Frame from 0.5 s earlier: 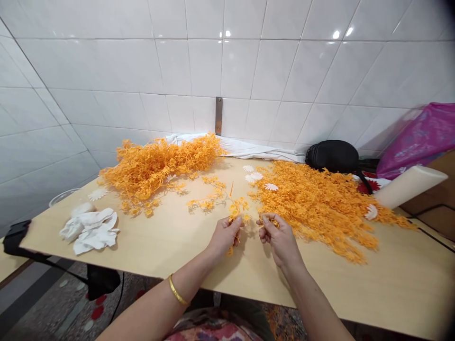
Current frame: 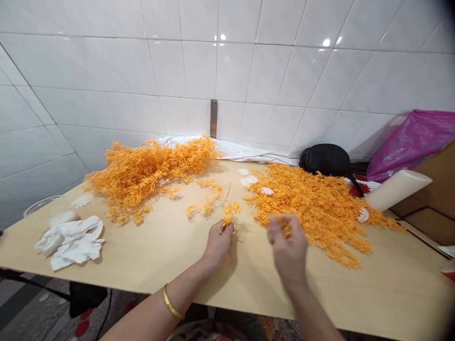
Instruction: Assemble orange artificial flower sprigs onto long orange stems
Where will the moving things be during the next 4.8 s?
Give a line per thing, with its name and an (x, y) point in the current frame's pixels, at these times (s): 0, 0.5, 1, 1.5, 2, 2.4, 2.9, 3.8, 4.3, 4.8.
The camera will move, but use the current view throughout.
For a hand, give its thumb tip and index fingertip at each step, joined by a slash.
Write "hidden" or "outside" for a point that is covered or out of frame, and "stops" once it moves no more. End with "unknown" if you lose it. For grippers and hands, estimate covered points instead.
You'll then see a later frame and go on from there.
long orange stem with flower sprigs: (228, 216) (234, 214) (230, 195) (221, 188) (226, 199) (231, 198) (233, 200) stops
left hand: (238, 225)/(234, 233) (241, 213)/(239, 218) (229, 195)/(228, 195) (229, 190)/(226, 196) (226, 195)/(224, 194) (232, 198)/(231, 198) (235, 201)/(235, 201) (233, 207)/(234, 203) (234, 200)/(232, 203) (233, 199)/(233, 203)
right hand: (272, 218)/(272, 219) (252, 202)/(250, 204) (241, 190)/(243, 194) (227, 204)/(223, 205) (240, 192)/(237, 197) (236, 196)/(235, 201) (248, 189)/(250, 195) (236, 195)/(237, 203) (238, 192)/(235, 198) (238, 193)/(237, 199)

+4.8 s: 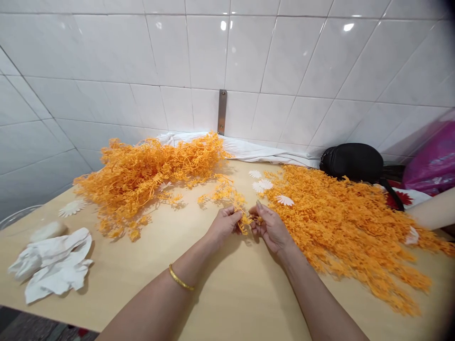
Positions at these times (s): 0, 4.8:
long orange stem with flower sprigs: (242, 216) (224, 211)
right hand: (254, 207)/(252, 213) (241, 218)/(244, 226)

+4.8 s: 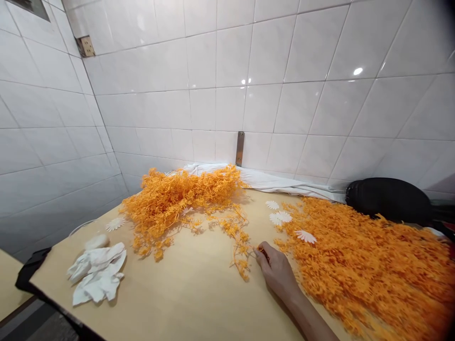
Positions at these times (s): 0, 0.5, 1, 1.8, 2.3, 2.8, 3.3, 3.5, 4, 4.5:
long orange stem with flower sprigs: (239, 242) (264, 243) (263, 244) (251, 244) (255, 249) (251, 244) (255, 251) stops
right hand: (256, 250)/(259, 261) (274, 237)/(272, 245) (285, 233)/(283, 239) (273, 244)/(271, 234) (259, 245)/(259, 254) (283, 235)/(285, 247) (267, 239)/(264, 245) (263, 241)/(266, 249) (286, 234)/(289, 242) (269, 253)/(266, 237)

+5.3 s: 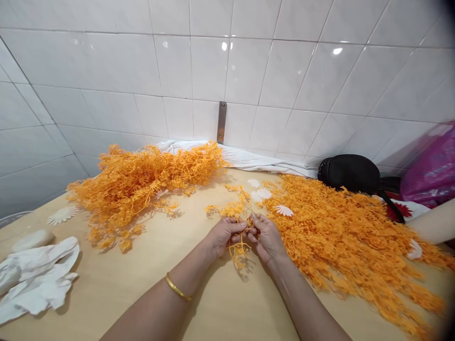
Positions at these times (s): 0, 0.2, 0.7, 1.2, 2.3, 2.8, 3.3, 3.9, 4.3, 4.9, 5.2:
long orange stem with flower sprigs: (240, 229) (235, 231) (230, 220) (238, 223) (226, 217) (227, 216) (226, 219) (236, 218) (229, 218) (233, 223) (231, 219)
left hand: (250, 225)/(249, 229) (241, 216)/(238, 223) (235, 212)/(231, 213) (236, 213)/(233, 215) (224, 207)/(222, 210) (221, 206)/(220, 208) (223, 207)/(226, 211) (235, 208)/(233, 215) (228, 206)/(225, 212) (230, 209)/(232, 212) (227, 204)/(229, 211)
right hand: (249, 215)/(253, 220) (260, 212)/(266, 216) (255, 213)/(253, 216) (243, 219)/(249, 228) (239, 227)/(240, 234) (238, 228)/(236, 223) (240, 228)/(242, 238) (246, 218)/(246, 229) (243, 223)/(245, 220) (243, 239)/(237, 231) (241, 221)/(247, 233)

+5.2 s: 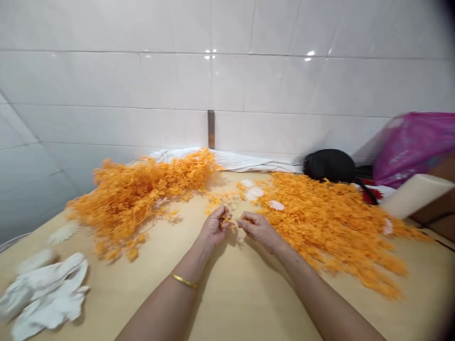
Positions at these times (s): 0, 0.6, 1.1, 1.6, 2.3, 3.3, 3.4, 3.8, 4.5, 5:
long orange stem with flower sprigs: (228, 219) (227, 210) (229, 212) (237, 215) (241, 224) (232, 223) (230, 220) (233, 217) (238, 220) (241, 218)
left hand: (223, 206)/(226, 211) (228, 202)/(231, 211) (239, 217)/(235, 211) (251, 221)/(246, 216) (246, 223)/(244, 222) (246, 221)/(242, 224) (243, 219)/(239, 221) (232, 213)/(239, 208) (243, 216)/(240, 223) (249, 218)/(244, 224)

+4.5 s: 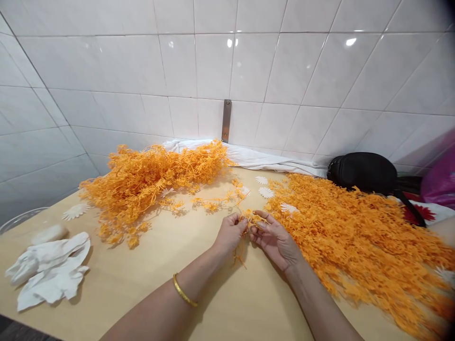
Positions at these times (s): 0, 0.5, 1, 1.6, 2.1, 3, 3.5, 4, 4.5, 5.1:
long orange stem with flower sprigs: (246, 222) (250, 220) (250, 221) (247, 226) (258, 232) (216, 231) (217, 244) (225, 243) (215, 231) (212, 231)
white fabric daisy: (245, 191) (245, 191) (245, 191) (245, 191) (245, 191) (245, 191) (245, 191) (240, 235) (247, 238) hidden
left hand: (251, 218)/(248, 225) (259, 222)/(253, 227) (260, 224)/(252, 229) (262, 229)/(255, 235) (270, 243)/(262, 247) (229, 242)/(222, 241) unknown
right hand: (259, 223)/(257, 213) (256, 215)/(257, 227) (261, 215)/(261, 211) (256, 213)/(259, 223) (275, 207)/(275, 215) (282, 225)/(283, 214) (239, 246)/(235, 250) (242, 256)/(229, 242) (278, 216)/(272, 220) (274, 203)/(270, 208)

